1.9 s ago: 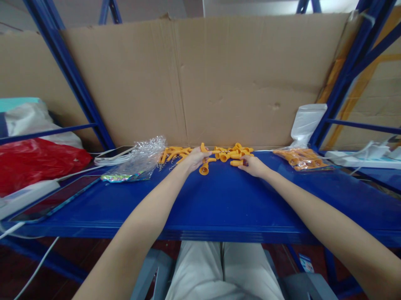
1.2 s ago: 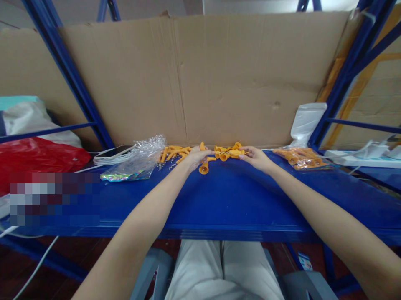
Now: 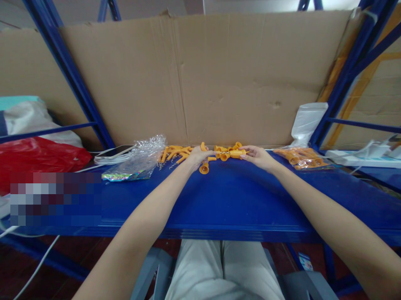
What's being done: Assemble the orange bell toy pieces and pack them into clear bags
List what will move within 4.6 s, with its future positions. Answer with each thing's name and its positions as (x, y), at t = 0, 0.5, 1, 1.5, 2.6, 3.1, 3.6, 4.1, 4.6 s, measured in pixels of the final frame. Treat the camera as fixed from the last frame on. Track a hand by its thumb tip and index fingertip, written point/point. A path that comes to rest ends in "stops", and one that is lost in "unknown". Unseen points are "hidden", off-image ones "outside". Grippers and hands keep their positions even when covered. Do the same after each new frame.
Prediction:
left hand: (220, 153)/(208, 149) (224, 154)/(214, 150) (222, 155)/(213, 151) (223, 153)/(213, 151) (222, 153)/(218, 154) (222, 153)/(218, 153) (221, 154)/(217, 154) (214, 139)/(213, 149) (206, 139)/(211, 149)
right hand: (239, 156)/(237, 150) (234, 158)/(232, 151) (234, 157)/(232, 150) (236, 146)/(237, 155) (235, 149)/(238, 159) (235, 148)/(236, 154) (234, 156)/(235, 156) stops

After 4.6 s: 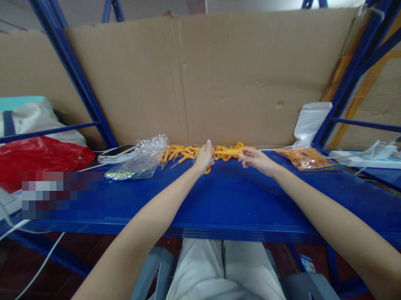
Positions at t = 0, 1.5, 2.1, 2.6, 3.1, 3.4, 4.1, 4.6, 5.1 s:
orange T-handle with metal spiral: (212, 151) (215, 153) (214, 152) (214, 152) (215, 152) (218, 153) (221, 148) (217, 154) (218, 153)
left hand: (208, 138)/(213, 149) (218, 155)/(216, 155) (218, 154)/(215, 155) (218, 154)/(214, 155) (221, 153)/(216, 155) (225, 154)/(220, 156) (224, 150)/(221, 151) (223, 156)/(219, 157) (222, 155)/(219, 156)
right hand: (236, 156)/(238, 153) (240, 154)/(239, 151) (239, 156)/(239, 152) (239, 157)/(239, 154) (240, 151)/(244, 153) (245, 144)/(248, 153) (243, 137)/(248, 148) (243, 145)/(247, 154) (244, 146)/(247, 155)

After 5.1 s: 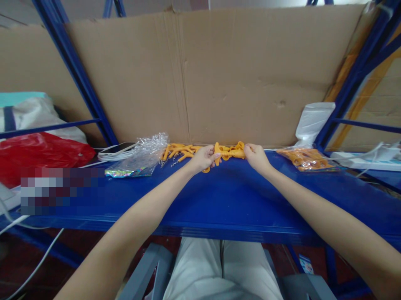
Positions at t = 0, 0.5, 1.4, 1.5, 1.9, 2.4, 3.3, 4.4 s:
right hand: (244, 146)/(247, 154) (246, 144)/(251, 153) (244, 144)/(248, 153) (244, 144)/(247, 153) (244, 147)/(247, 154) (246, 145)/(250, 153) (241, 148)/(243, 154) (239, 142)/(239, 155)

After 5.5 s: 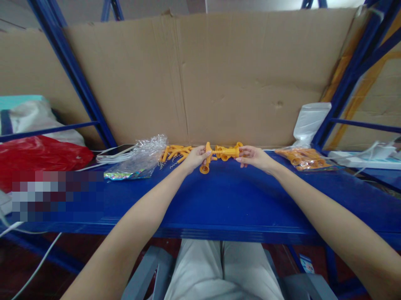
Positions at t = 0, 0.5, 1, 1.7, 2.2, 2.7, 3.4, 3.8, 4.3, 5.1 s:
orange T-handle with metal spiral: (209, 152) (195, 146) (198, 158) (207, 161) (207, 164) stops
orange bell-shaped sleeve: (230, 152) (200, 157) (195, 168) (205, 173) (202, 174) (212, 173) stops
assembled orange bell with T-handle: (206, 170) (206, 170) (206, 170) (218, 168) (224, 172) stops
orange T-handle with metal spiral: hidden hidden hidden hidden hidden hidden hidden hidden (198, 151) (202, 133)
orange bell-shaped sleeve: hidden hidden hidden hidden (249, 155) (248, 155) (258, 156) (257, 158) (259, 158) (244, 147)
left hand: (213, 152)/(210, 153) (194, 140)/(194, 145) (203, 153)/(199, 154) (208, 158)/(206, 160) (204, 162)/(204, 157) (206, 159)/(205, 154) (194, 160)/(199, 155) (194, 159)/(201, 154) (198, 151)/(198, 147) (198, 128)/(199, 130)
right hand: (235, 160)/(235, 150) (231, 165)/(227, 159) (231, 167)/(228, 164) (218, 173)/(211, 169) (224, 175)/(218, 173) (246, 150)/(243, 155) (252, 160)/(254, 156) (258, 160)/(260, 156) (257, 161)/(262, 159) (245, 151)/(245, 143)

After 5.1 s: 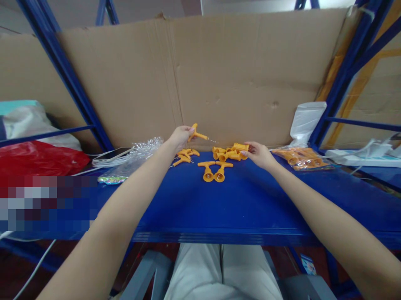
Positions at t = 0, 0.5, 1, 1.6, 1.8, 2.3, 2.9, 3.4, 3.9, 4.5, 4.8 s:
orange T-handle with metal spiral: (198, 134) (202, 150) (204, 153) (210, 152) stops
orange bell-shaped sleeve: (241, 148) (239, 151) (237, 153) (235, 152) (234, 154) (232, 156) (231, 154) stops
left hand: (194, 129)/(195, 131) (203, 148)/(199, 148) (203, 152)/(202, 151) (212, 153)/(210, 151) (214, 156)/(211, 153) (214, 160)/(213, 154) (213, 158)/(211, 153) stops
right hand: (242, 152)/(242, 143) (239, 155)/(239, 147) (238, 157)/(236, 149) (234, 158)/(232, 149) (234, 158)/(232, 149) (235, 146)/(237, 163) (235, 150)/(239, 155) (234, 150)/(238, 156) (236, 146)/(239, 159) (233, 150)/(234, 152) (232, 150)/(235, 154)

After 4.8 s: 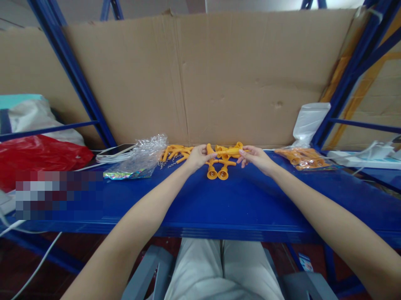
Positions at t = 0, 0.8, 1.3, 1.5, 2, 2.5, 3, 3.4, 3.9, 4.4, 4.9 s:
orange T-handle with metal spiral: (212, 152) (212, 150) (211, 150) (212, 151) (211, 151) (210, 153) (210, 152) (216, 153) (217, 152) (218, 153) (219, 156)
orange bell-shaped sleeve: (234, 151) (234, 151) (234, 151) (235, 153) (234, 152) (234, 152) (234, 153) (236, 154) (238, 153) (239, 153) (242, 153)
left hand: (218, 155)/(213, 152) (220, 154)/(214, 151) (219, 155)/(213, 153) (218, 155)/(214, 153) (217, 154)/(213, 153) (217, 156)/(213, 154) (218, 155)/(213, 154) (224, 156)/(220, 156) (224, 154)/(219, 152) (226, 155)/(221, 155) (224, 156)/(222, 158)
right hand: (236, 149)/(238, 152) (239, 145)/(245, 159) (235, 154)/(237, 152) (235, 158)/(237, 156) (234, 158)/(235, 153) (238, 157)/(234, 149) (234, 159)/(236, 152) (242, 143)/(248, 154) (241, 141)/(244, 151) (246, 144)/(251, 154) (248, 144)/(252, 153)

